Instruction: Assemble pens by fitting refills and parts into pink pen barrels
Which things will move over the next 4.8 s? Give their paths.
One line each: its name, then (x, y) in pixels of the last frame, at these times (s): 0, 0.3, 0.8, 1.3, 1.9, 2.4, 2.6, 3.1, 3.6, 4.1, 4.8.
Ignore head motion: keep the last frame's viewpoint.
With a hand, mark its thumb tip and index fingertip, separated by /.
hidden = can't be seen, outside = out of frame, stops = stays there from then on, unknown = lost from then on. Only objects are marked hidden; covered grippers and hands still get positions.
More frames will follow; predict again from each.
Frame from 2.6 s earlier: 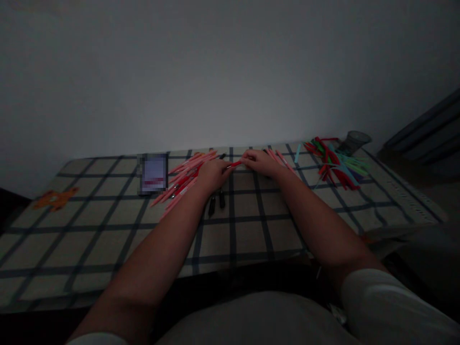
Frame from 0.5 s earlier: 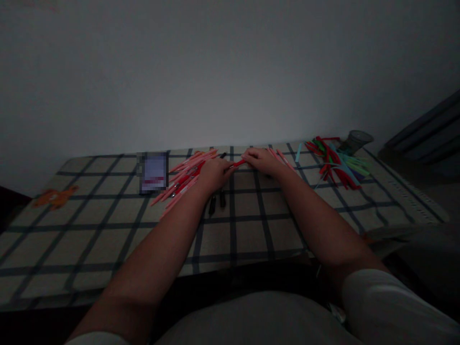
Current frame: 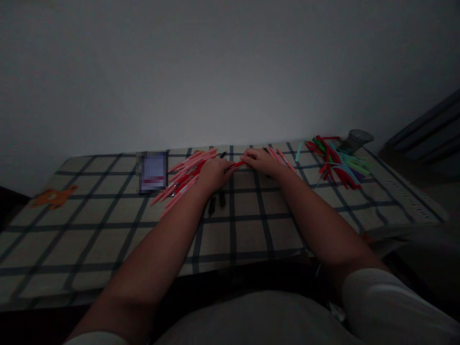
red pen: (236, 165) (237, 169) (238, 168) (235, 163) (233, 160) (232, 157) (233, 155) (256, 151) (271, 156) (271, 156) (268, 150)
left hand: (235, 169)/(234, 170) (237, 172)/(235, 172) (236, 172)/(235, 171) (235, 166)/(235, 165) (234, 164)/(233, 164) (233, 161)/(233, 159) (233, 161)/(233, 159) (230, 157)/(230, 164) stops
right hand: (241, 159)/(246, 163) (239, 161)/(248, 166) (240, 158)/(249, 164) (242, 157)/(250, 164) (240, 154)/(247, 161) (237, 154)/(241, 159) (234, 155)/(236, 159) (263, 127)/(265, 136) (269, 135)/(272, 141) (269, 133)/(271, 142) (264, 148)/(267, 152)

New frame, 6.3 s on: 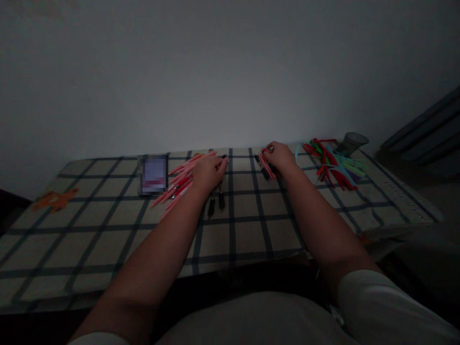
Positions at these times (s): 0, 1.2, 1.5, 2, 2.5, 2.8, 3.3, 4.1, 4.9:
left hand: (226, 159)/(226, 168) (219, 166)/(215, 167) (220, 168)/(216, 169) (223, 170)/(217, 173) (223, 170)/(216, 172) (222, 169)/(216, 172) (224, 169)/(217, 175) (224, 170)/(217, 175) (227, 176)/(223, 177)
right hand: (265, 153)/(266, 150) (236, 163)/(232, 163) (234, 166)/(231, 166) (233, 168)/(230, 168) (232, 168)/(230, 170) (233, 170)/(229, 170) (231, 174)/(231, 176) stops

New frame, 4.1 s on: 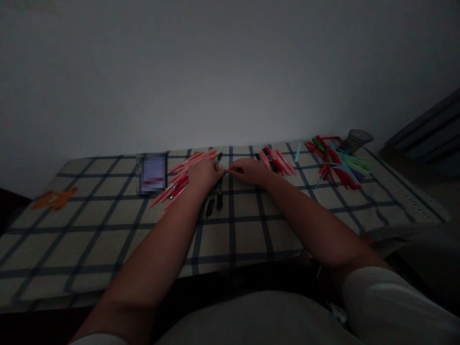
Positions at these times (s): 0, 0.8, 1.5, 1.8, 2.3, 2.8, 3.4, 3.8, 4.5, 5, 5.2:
black pen: (219, 194) hidden hidden hidden (217, 187) (216, 180) (228, 164) (227, 163) (228, 164) (231, 162) (232, 160)
left hand: (224, 168)/(217, 174) (227, 174)/(223, 176) (228, 177)/(219, 177) (228, 176)/(220, 177) (223, 157)/(220, 161) (227, 154)/(225, 151) (236, 165)/(233, 160) (235, 165)/(230, 164) stops
right hand: (231, 173)/(232, 175) (232, 176)/(232, 176) (234, 171)/(233, 174) (234, 170)/(233, 173) (232, 165)/(233, 169) (233, 159)/(235, 166) (233, 155)/(242, 167) (231, 157)/(241, 167) (231, 156)/(242, 166) (234, 150)/(244, 164) (234, 151)/(244, 165)

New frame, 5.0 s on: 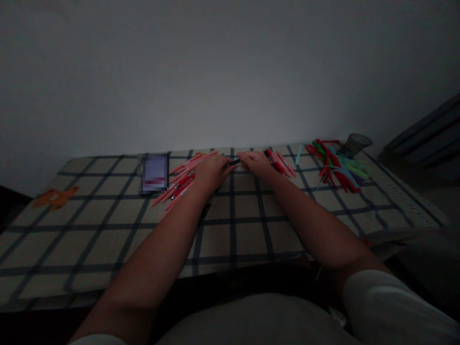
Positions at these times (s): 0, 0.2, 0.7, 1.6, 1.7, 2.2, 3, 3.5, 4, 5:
right hand: (236, 152)/(245, 166) (236, 152)/(245, 166) (236, 153)/(246, 168) (234, 153)/(245, 166) (234, 152)/(246, 165) (235, 154)/(245, 165) (233, 153)/(244, 166) (239, 146)/(248, 162) (236, 151)/(245, 164) (236, 157)/(238, 156)

